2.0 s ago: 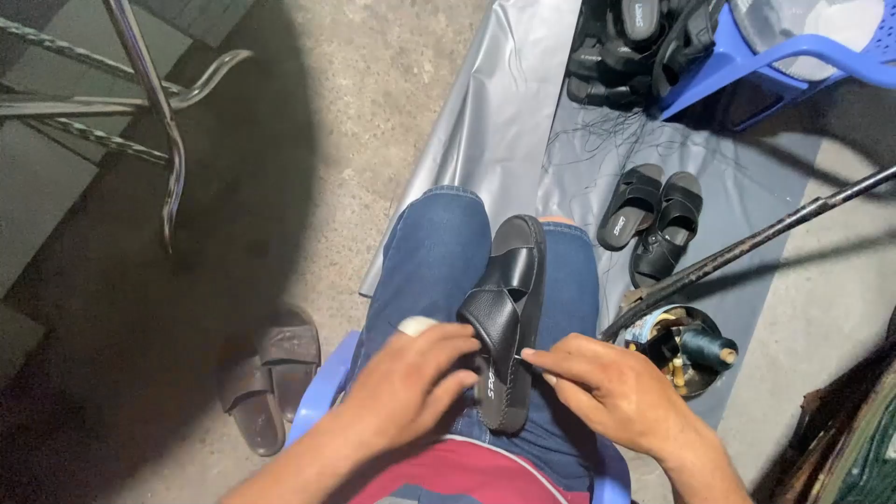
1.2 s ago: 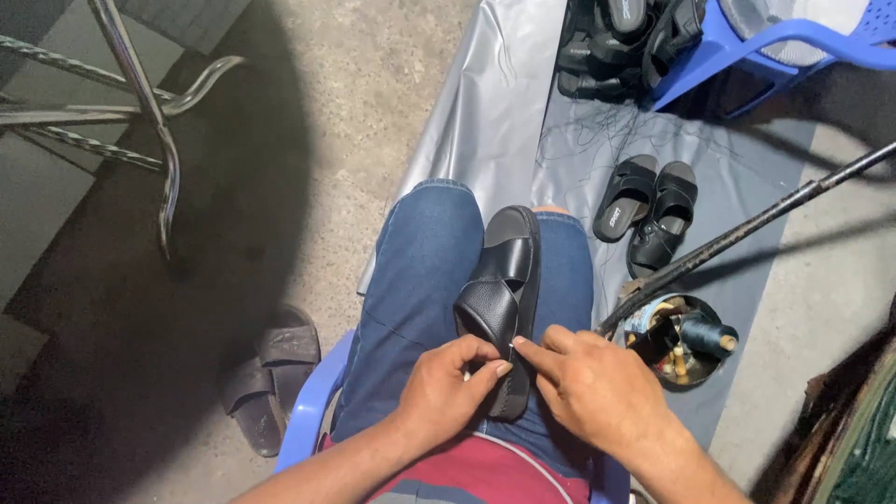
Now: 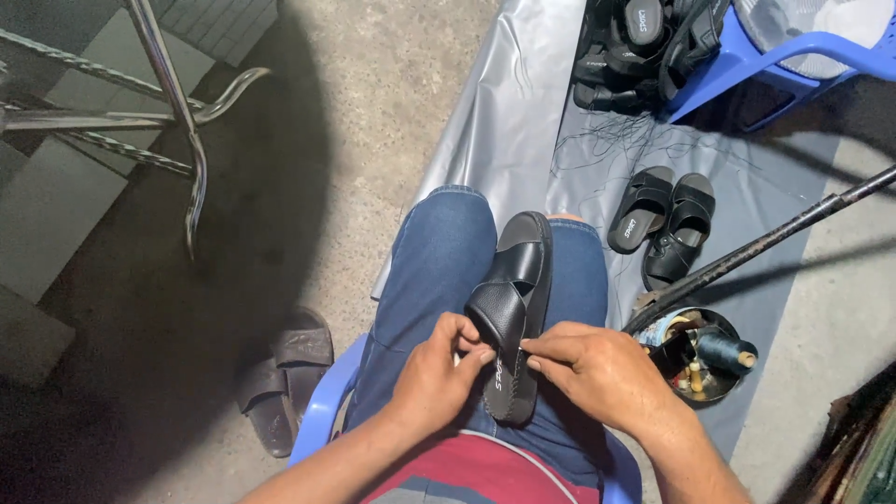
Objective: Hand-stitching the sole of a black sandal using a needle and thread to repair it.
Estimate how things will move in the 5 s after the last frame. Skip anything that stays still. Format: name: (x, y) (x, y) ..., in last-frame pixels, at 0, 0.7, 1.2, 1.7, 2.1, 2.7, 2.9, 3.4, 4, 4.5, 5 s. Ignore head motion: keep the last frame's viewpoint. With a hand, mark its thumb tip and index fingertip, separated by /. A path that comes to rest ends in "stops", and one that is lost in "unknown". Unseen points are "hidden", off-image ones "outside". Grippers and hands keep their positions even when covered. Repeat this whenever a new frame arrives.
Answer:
stitching awl: (526, 349) (575, 351) (552, 355) (726, 399) (683, 367) (568, 365) (570, 371) (580, 373) (538, 347) stops
black stitching thread: hidden (554, 358) (538, 353) (573, 353) (574, 346) (516, 347) (494, 347) (432, 348) hidden hidden hidden
left hand: (487, 353)/(472, 342) (546, 385)/(548, 339) (510, 388)/(525, 372) (496, 387)/(510, 376) (475, 374)/(481, 342) (498, 394)/(497, 354) (499, 366)/(487, 381) (366, 314)/(374, 322) (513, 357)/(499, 365) (508, 355)/(493, 363) (520, 363)/(522, 354)
right hand: (533, 363)/(521, 347) (610, 374)/(567, 343) (551, 363)/(546, 352) (749, 361)/(770, 363) (665, 351)/(673, 316) (545, 360)/(536, 351) (539, 360)/(530, 354) (582, 398)/(558, 360) (571, 356)/(535, 344) (571, 356)/(534, 343) (566, 363)/(539, 340)

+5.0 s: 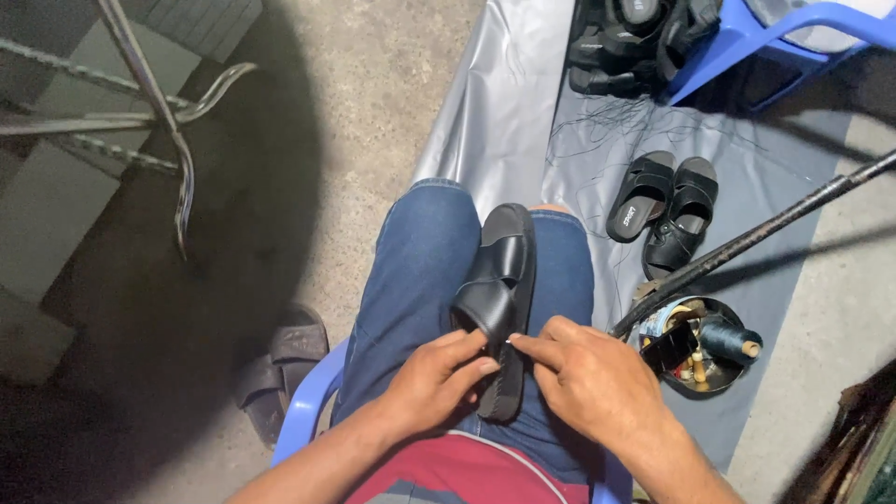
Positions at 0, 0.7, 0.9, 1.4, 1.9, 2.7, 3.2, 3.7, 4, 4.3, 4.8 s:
stitching awl: (514, 343) (535, 345) (531, 343) (523, 336) (515, 344) (512, 343) (562, 334) (563, 351) (555, 357) (524, 357) (594, 411)
black stitching thread: hidden hidden hidden hidden hidden hidden (537, 338) (538, 352) (516, 347) (511, 352) (536, 362)
left hand: (492, 362)/(496, 351) (518, 360)/(498, 343) (513, 360)/(500, 343) (510, 358)/(495, 339) (438, 385)/(431, 394) (479, 352)/(463, 343) (463, 369)/(497, 330) (511, 359)/(516, 348) (505, 360)/(510, 349) (497, 382)/(503, 364) (484, 381)/(492, 367)
right hand: (541, 360)/(515, 336) (544, 345)/(532, 338) (534, 343)/(525, 338) (523, 339)/(524, 334) (525, 362)/(515, 340) (518, 360)/(508, 339) (597, 366)/(559, 330) (582, 372)/(553, 333) (525, 353)/(518, 353) (525, 364)/(522, 347) (608, 363)/(606, 370)

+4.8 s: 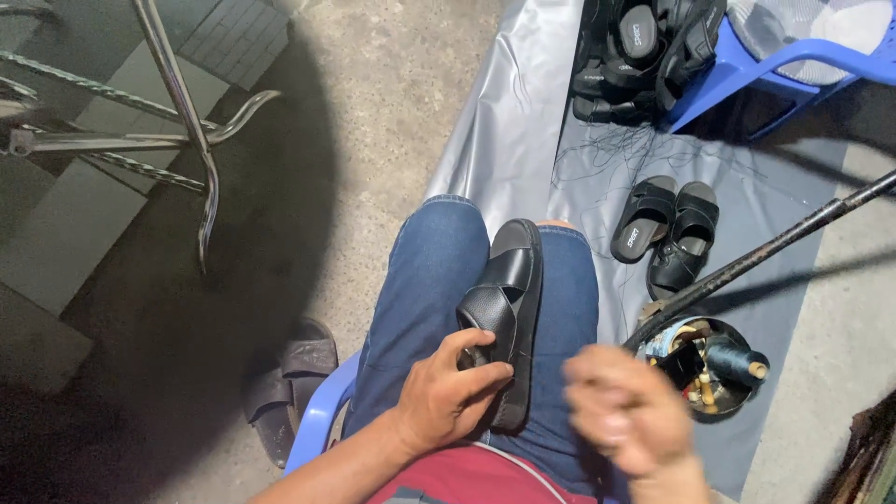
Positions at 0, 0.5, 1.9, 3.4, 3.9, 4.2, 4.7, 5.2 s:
stitching awl: (605, 409) hidden (550, 351) (526, 346) (525, 342) (524, 342) (548, 349) (524, 343)
black stitching thread: (549, 363) hidden (553, 317) (558, 301) (556, 300) (556, 300) (557, 309) (556, 302)
left hand: (499, 381)/(506, 367) (471, 368)/(481, 348) (389, 332)/(382, 314) (468, 361)/(470, 355) (481, 358)/(485, 350) (489, 354)/(473, 340) (468, 357)/(459, 350) (488, 382)/(495, 331)
right hand: (618, 363)/(616, 370) (572, 360)/(578, 322) (578, 371)/(552, 349) (531, 354)/(524, 342) (533, 353)/(519, 340) (529, 353)/(518, 340) (584, 367)/(551, 344) (559, 359)/(522, 340)

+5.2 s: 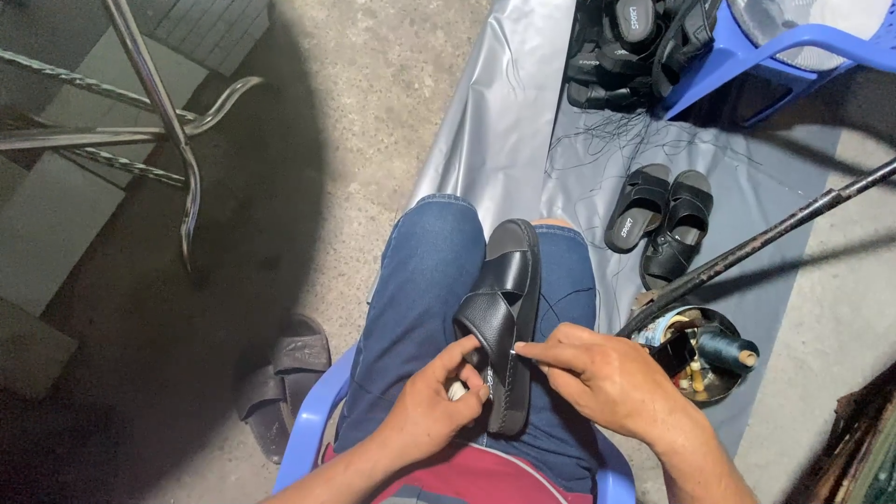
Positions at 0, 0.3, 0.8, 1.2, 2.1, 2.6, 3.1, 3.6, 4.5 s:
stitching awl: (518, 351) (518, 351) (522, 353) (520, 358) (514, 352) (514, 351) (516, 353) (520, 354) (568, 329)
left hand: (481, 391)/(488, 338) (493, 397)/(495, 342) (499, 402)/(505, 344) (506, 382)/(493, 367) (493, 360)/(481, 375) (504, 371)/(495, 379) (423, 365)/(427, 338) (451, 396)/(451, 405) (467, 365)/(468, 357)
right hand: (554, 368)/(516, 348) (550, 368)/(518, 347) (541, 363)/(519, 347) (552, 372)/(522, 354) (550, 368)/(515, 347) (519, 367)/(517, 353) (521, 360)/(513, 348) (525, 361)/(516, 349) (595, 366)/(553, 335)

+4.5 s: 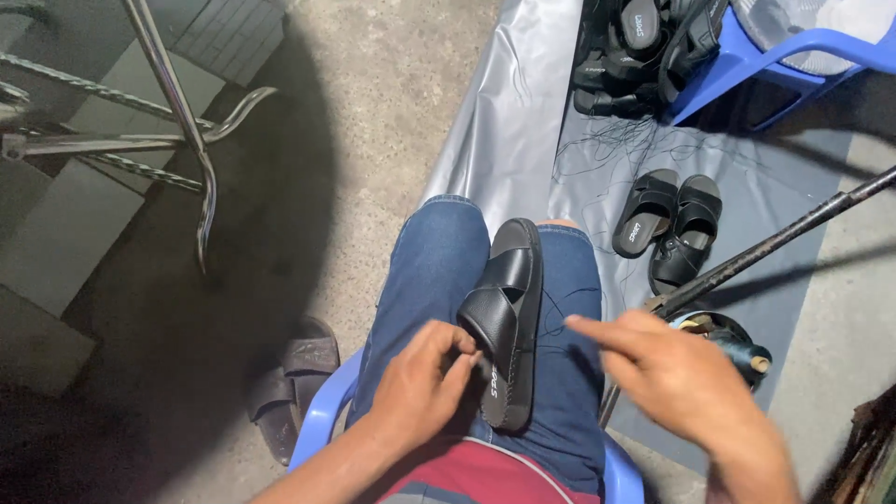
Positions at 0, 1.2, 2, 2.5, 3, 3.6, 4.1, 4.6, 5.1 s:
stitching awl: (571, 325) (556, 369) (544, 361) (599, 414) (584, 393) (566, 368) (577, 381) (574, 395) (573, 396)
black stitching thread: (552, 316) (554, 322) (557, 321) (554, 330) (551, 337) hidden hidden hidden hidden
left hand: (471, 359)/(472, 352) (507, 388)/(511, 374) (511, 390)/(519, 380) (507, 390)/(511, 380) (471, 379)/(477, 362) (485, 386)/(482, 352) (452, 379)/(471, 374) (433, 350)/(437, 327) (477, 396)/(476, 344)
right hand: (598, 362)/(556, 331) (537, 373)/(538, 375) (543, 369)/(546, 345) (576, 371)/(578, 376) (574, 364)/(576, 331) (543, 354)/(530, 348) (547, 373)/(535, 362) (548, 380)/(539, 377) (547, 382)/(540, 380)

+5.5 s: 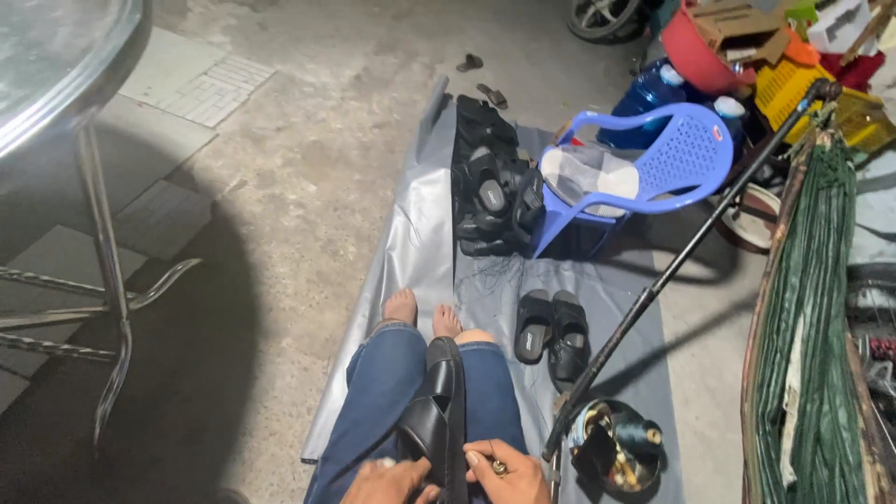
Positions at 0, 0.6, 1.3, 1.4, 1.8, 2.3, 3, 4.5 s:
black cross-strap sandal: (438, 417) (427, 421) (431, 414) (431, 416) (432, 416) (431, 417) (428, 398) (436, 416)
stitching awl: (496, 465) outside (450, 435) (449, 435) (448, 434) (448, 435) (459, 429) (463, 437)
left hand: (437, 485)/(426, 482) (429, 452)/(418, 449) (427, 464)/(434, 439) (425, 460)/(434, 437) (425, 456)/(435, 439) (426, 455)/(437, 443) (450, 437)/(445, 428) (383, 492)/(389, 495)
right hand: (473, 453)/(465, 450) outside (473, 443)/(448, 434) (474, 440)/(449, 435) (477, 437)/(447, 433) (481, 442)/(447, 431) (470, 432)/(457, 426) (472, 447)/(462, 435)

